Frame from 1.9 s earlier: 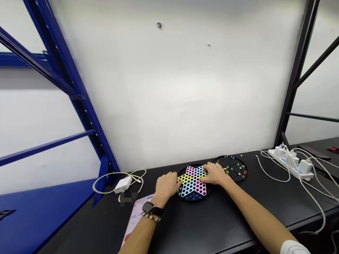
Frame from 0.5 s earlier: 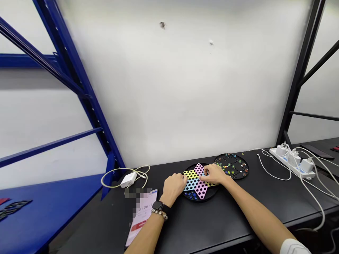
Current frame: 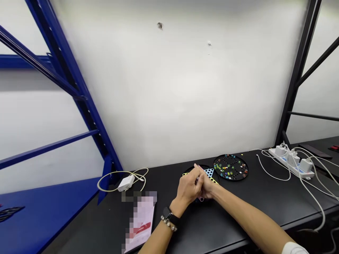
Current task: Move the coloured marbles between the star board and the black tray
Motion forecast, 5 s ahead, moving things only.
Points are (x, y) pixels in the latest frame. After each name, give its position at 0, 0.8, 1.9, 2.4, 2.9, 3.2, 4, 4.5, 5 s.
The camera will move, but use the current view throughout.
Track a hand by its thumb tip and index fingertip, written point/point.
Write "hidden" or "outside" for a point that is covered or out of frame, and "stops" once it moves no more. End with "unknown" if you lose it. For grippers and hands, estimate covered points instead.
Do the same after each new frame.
star-shaped Chinese checkers board: (200, 181) (200, 181) (200, 181) (200, 181) (200, 182) (200, 187) stops
handful of dark blue marbles: (194, 198) (194, 198) (194, 198) (194, 198) (185, 189) hidden hidden hidden hidden
left hand: (200, 174)/(199, 181) (182, 182)/(182, 183) (195, 182)/(193, 180) (192, 195)/(191, 190) (186, 186)/(187, 183) (184, 180)/(180, 181) (185, 186)/(184, 186) (186, 183)/(182, 189) (190, 183)/(184, 193)
right hand: (195, 164)/(194, 182) (220, 156)/(223, 163) (205, 166)/(207, 169) (215, 164)/(214, 161) (205, 173)/(208, 173) (206, 176)/(211, 177) stops

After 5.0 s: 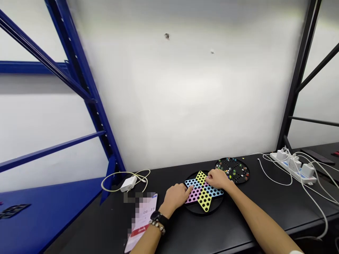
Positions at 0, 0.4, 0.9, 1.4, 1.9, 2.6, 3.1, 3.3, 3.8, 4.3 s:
star-shaped Chinese checkers board: (203, 190) (203, 190) (203, 190) (203, 190) (203, 190) (203, 190) (205, 190) (199, 183) stops
handful of dark blue marbles: hidden hidden (199, 188) (205, 180) (209, 175) hidden hidden hidden hidden hidden
left hand: (191, 185)/(185, 196) (189, 184)/(185, 194) (188, 170)/(187, 181) (195, 173)/(198, 174) (184, 190)/(184, 187) (198, 180)/(199, 171) (202, 192)/(196, 179) (195, 185)/(190, 175) (190, 192)/(195, 179) (192, 191)/(198, 179)
right hand: (208, 178)/(211, 182) (207, 178)/(212, 183) (198, 168)/(193, 184) (202, 170)/(202, 176) (207, 167)/(207, 172) (204, 167)/(205, 175) (227, 164)/(231, 164) (211, 167)/(212, 165) (193, 193)/(191, 190) (193, 192)/(192, 189)

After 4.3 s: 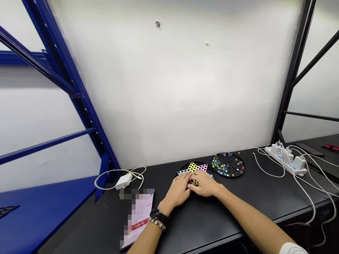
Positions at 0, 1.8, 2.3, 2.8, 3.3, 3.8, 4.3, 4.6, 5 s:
left hand: (188, 186)/(194, 174) (200, 186)/(203, 183) (200, 186)/(203, 183) (201, 186)/(203, 184) (201, 187)/(203, 186) stops
right hand: (189, 187)/(188, 184) (221, 165)/(216, 166) (215, 169)/(214, 167) (216, 171)/(216, 170) (217, 172)/(217, 172) (207, 171)/(208, 171) (217, 161)/(215, 160) (215, 167)/(213, 163) (215, 168)/(212, 167)

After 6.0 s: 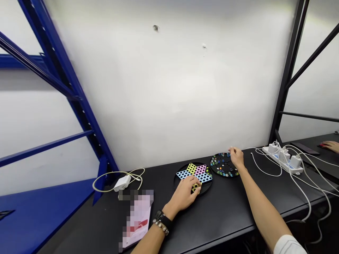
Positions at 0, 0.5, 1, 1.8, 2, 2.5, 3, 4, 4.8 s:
right hand: (231, 147)/(228, 151) (221, 164)/(219, 160) (220, 163)/(218, 161) (232, 162)/(235, 169) (233, 170)/(236, 174) (230, 171)/(229, 174) (229, 173)/(229, 173) (217, 166)/(217, 167) (206, 170)/(206, 171)

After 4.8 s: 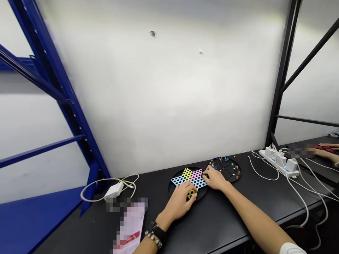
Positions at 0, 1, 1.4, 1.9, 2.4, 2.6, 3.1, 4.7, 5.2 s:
right hand: (203, 176)/(203, 177) (229, 163)/(223, 158) (232, 163)/(228, 161) (227, 167)/(226, 165) (228, 169)/(228, 171) (229, 172)/(230, 175) (227, 181)/(226, 180) (225, 168)/(225, 168) (226, 158)/(227, 159)

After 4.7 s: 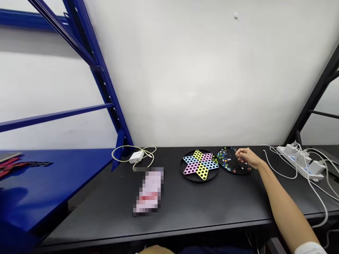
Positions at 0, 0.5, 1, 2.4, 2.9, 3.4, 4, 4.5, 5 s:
handful of light blue marbles: (240, 157) (240, 153) hidden hidden hidden hidden (212, 173) stops
right hand: (237, 156)/(237, 156) (239, 147)/(240, 148) (225, 169)/(228, 169) (215, 153)/(218, 160) (201, 170)/(202, 173) (201, 173)/(199, 166) (231, 149)/(229, 144) (232, 151)/(229, 149) (228, 151)/(226, 151)

